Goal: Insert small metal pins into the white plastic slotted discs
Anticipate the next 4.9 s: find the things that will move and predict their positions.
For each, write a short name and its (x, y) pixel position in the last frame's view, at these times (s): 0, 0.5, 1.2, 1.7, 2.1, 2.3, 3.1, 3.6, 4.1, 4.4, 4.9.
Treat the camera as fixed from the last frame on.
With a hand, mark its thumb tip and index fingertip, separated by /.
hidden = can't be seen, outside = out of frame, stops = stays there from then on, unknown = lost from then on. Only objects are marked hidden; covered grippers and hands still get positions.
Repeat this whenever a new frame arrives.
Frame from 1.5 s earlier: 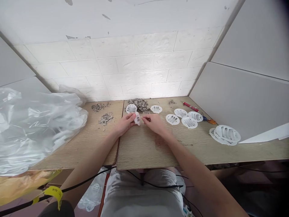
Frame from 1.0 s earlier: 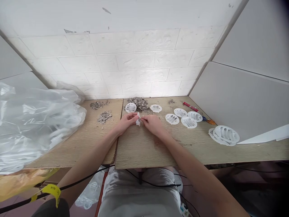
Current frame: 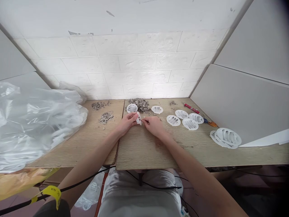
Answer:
white plastic slotted disc: (139, 119) (139, 119) (138, 118) (139, 119) (139, 121) (138, 119) (126, 116) (138, 119) (137, 119) (139, 125) (139, 130)
thin metal hand tool: (145, 121) (145, 121) (144, 121) (144, 121) (144, 121) (144, 121) (154, 113) (145, 119) (144, 127) (147, 122) hidden
left hand: (138, 114)/(140, 115) (138, 114)/(139, 115) (138, 113)/(138, 116) (138, 114)/(138, 116) (141, 118)/(141, 117) (138, 115)/(139, 116) (130, 112)/(129, 111) (138, 118)/(138, 118) (138, 119)/(138, 119) (139, 119)/(138, 120) (139, 128)/(139, 128)
right hand: (144, 120)/(143, 125) (143, 120)/(144, 126) (144, 120)/(143, 125) (144, 120)/(144, 125) (144, 123)/(142, 126) (142, 121)/(142, 126) (153, 113)/(153, 117) (139, 118)/(140, 117) (141, 118)/(139, 119) (141, 118)/(141, 119) (142, 127)/(144, 124)

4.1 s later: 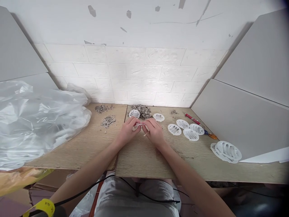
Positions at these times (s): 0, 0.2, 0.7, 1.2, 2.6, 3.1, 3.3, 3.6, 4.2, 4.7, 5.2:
white plastic slotted disc: (140, 125) (141, 131) (141, 136) (140, 138) (142, 132) (143, 132) (143, 131) (143, 130) (143, 131) (143, 132) (144, 128)
left hand: (140, 125)/(140, 125) (141, 125)/(140, 126) (141, 134)/(141, 134) (143, 135)/(140, 135) (144, 126)/(144, 129) (145, 126)/(141, 130) (143, 126)/(142, 127) (143, 126)/(141, 127) (143, 126)/(142, 129) (143, 126)/(142, 129) (140, 117)/(140, 122)
right hand: (143, 125)/(141, 125) (143, 124)/(143, 126) (144, 134)/(146, 131) (144, 134)/(146, 134) (174, 112)/(171, 112) (135, 114)/(135, 117) (113, 121)/(114, 123) (114, 121)/(111, 123) (111, 119)/(110, 122) (111, 121)/(111, 124) (120, 116)/(120, 118)

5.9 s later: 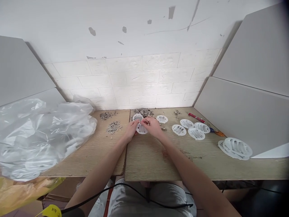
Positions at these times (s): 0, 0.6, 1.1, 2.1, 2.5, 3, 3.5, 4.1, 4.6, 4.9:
white plastic slotted disc: (141, 127) (142, 128) (141, 128) (144, 129) (144, 126) (142, 125) (143, 126) (144, 126) (141, 123) (139, 121)
thin metal hand tool: (148, 123) (147, 123) (145, 123) (147, 124) (150, 122) (149, 123) (150, 123) (150, 126) (151, 123) (159, 118)
left hand: (141, 119)/(140, 126) (141, 120)/(141, 127) (141, 120)/(140, 127) (144, 124)/(145, 129) (146, 128)/(146, 123) (141, 121)/(145, 123) (142, 122)/(147, 124) (145, 124)/(148, 124) (140, 119)/(144, 122) (136, 117)/(140, 118)
right hand: (142, 122)/(142, 125) (142, 122)/(143, 126) (142, 123)/(144, 127) (144, 125)/(145, 126) (145, 121)/(148, 124) (144, 123)/(146, 125) (145, 124)/(148, 127) (146, 123)/(147, 127) (146, 122)/(145, 125) (154, 121)/(154, 124)

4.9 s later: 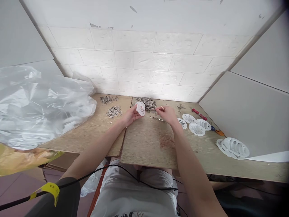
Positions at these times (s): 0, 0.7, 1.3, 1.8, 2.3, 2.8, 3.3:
thin metal hand tool: (162, 108) (149, 111) (149, 114) (149, 114) (149, 115) stops
right hand: (156, 111)/(156, 113) (148, 110)/(147, 111) (146, 112)/(144, 114) (147, 113)/(145, 115) (147, 114)/(145, 116) stops

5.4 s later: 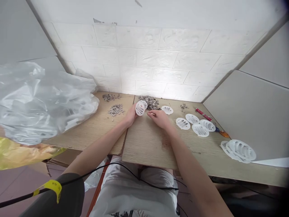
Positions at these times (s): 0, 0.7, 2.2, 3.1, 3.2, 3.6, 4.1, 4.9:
white plastic slotted disc: hidden (147, 109) (142, 110) (146, 115) stops
thin metal hand tool: (152, 114) (158, 107) (151, 114) (156, 108) (156, 110) stops
right hand: (148, 113)/(147, 117) (150, 109)/(152, 110) (146, 116)/(150, 118) (149, 112)/(148, 111) (149, 112)/(148, 112) (149, 111)/(147, 111) (149, 112)/(148, 112) (149, 112)/(150, 114)

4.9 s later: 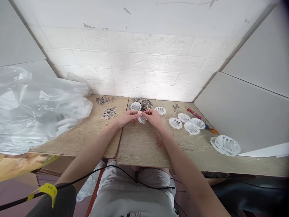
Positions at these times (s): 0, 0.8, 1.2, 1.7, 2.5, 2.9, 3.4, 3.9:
white plastic slotted disc: (141, 118) (139, 115) (138, 116) (139, 114) (138, 112) (137, 117) (133, 137) (134, 139)
thin metal hand tool: (149, 112) (144, 113) (143, 115) (147, 112) (144, 115) (148, 113) (152, 110) (149, 111)
left hand: (141, 114)/(142, 119) (140, 111)/(141, 116) (140, 110)/(140, 117) (140, 112)/(141, 110) (135, 110)/(137, 111) (136, 113)/(137, 113) (133, 133)/(134, 135) (134, 136)/(135, 135)
right hand: (142, 113)/(144, 115) (142, 112)/(146, 119) (140, 113)/(146, 121) (142, 113)/(143, 115) (139, 113)/(137, 113) (144, 110)/(141, 110) (149, 108)/(146, 107) (147, 110)/(144, 110)

